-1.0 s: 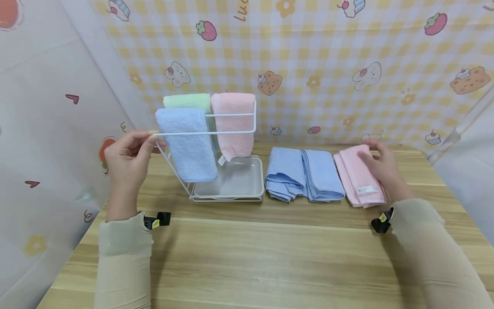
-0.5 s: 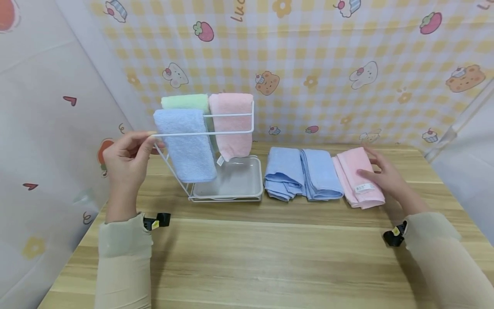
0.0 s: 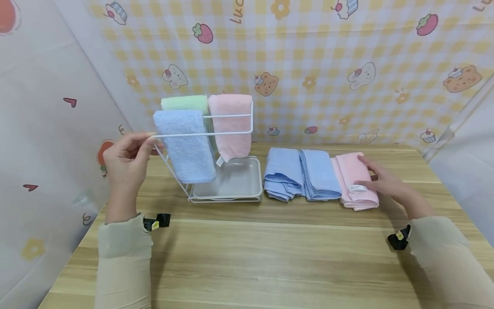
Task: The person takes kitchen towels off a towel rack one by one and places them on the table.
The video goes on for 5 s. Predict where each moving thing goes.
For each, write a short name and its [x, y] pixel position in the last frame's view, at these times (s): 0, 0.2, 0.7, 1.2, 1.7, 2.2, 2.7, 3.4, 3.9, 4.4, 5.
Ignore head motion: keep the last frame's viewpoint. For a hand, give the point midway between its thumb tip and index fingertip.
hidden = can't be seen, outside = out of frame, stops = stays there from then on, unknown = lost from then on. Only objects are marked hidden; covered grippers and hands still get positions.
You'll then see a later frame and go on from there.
blue towel: [187, 146] [187, 146] [187, 146] [187, 146] [187, 146] [187, 146] [187, 146] [187, 146] [187, 146] [195, 147] [201, 145]
right hand: [356, 169] [356, 170] [354, 170] [362, 159] [337, 143] [297, 123] [247, 102] [189, 106] [177, 117] [185, 119] [189, 116]

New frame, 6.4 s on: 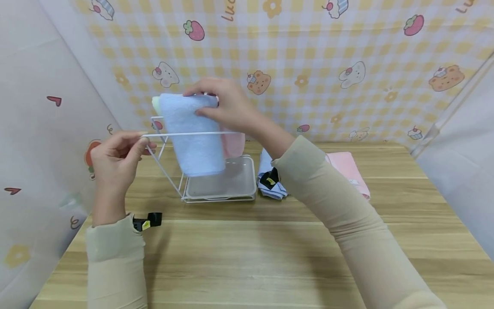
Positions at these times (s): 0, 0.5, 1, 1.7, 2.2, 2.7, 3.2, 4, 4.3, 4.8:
blue towel: [194, 135] [208, 130] [221, 124] [226, 111] [237, 97] [258, 85] [281, 81] [310, 108] [310, 132] [296, 181]
right hand: [185, 102] [204, 102] [223, 98] [241, 86] [267, 81] [292, 77] [316, 72] [336, 82] [328, 104] [304, 148]

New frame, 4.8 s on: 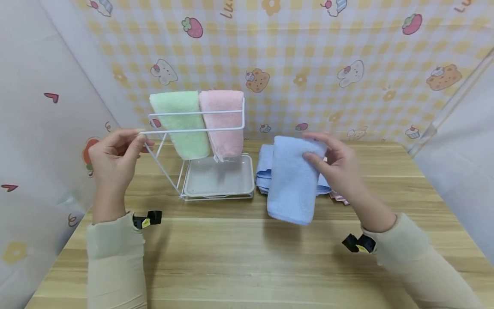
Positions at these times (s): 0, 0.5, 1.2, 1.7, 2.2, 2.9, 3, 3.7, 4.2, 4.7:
blue towel: [294, 179] [284, 216] [278, 211] [277, 212] [274, 216] [278, 206] [278, 209] [279, 208] [278, 221] [281, 215]
right hand: [302, 146] [285, 180] [275, 176] [278, 179] [275, 197] [281, 185] [280, 188] [283, 188] [278, 197] [282, 197]

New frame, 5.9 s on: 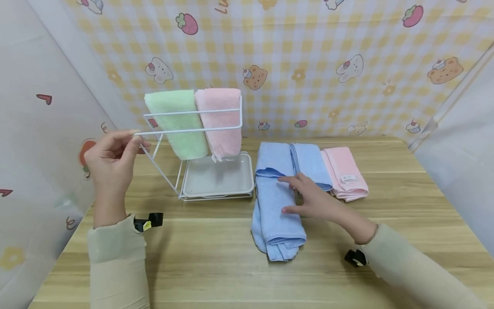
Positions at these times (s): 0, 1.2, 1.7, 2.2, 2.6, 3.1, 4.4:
pink towel: [220, 122] [220, 122] [221, 122] [221, 117] [220, 109] [226, 101] [267, 68]
right hand: [277, 195] [236, 89] [221, 87] [225, 78] [219, 77] [233, 74] [289, 54]

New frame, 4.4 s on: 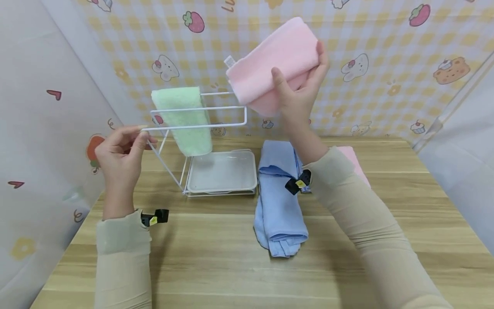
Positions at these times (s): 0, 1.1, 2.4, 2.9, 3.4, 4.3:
pink towel: [272, 66] [328, 103] [327, 190] [326, 206] [326, 212] [328, 218]
right hand: [295, 53] [337, 92] [324, 174] [318, 191] [317, 196] [326, 196]

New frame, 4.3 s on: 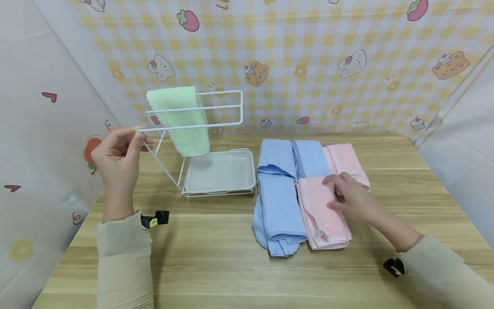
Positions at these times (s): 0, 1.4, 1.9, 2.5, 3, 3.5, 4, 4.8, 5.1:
green towel: [181, 120] [181, 120] [181, 120] [181, 120] [185, 122] [191, 122] [197, 119] [194, 113] [195, 109]
right hand: [324, 195] [253, 97] [202, 75] [191, 86] [178, 96] [190, 100] [194, 96] [194, 82] [198, 77]

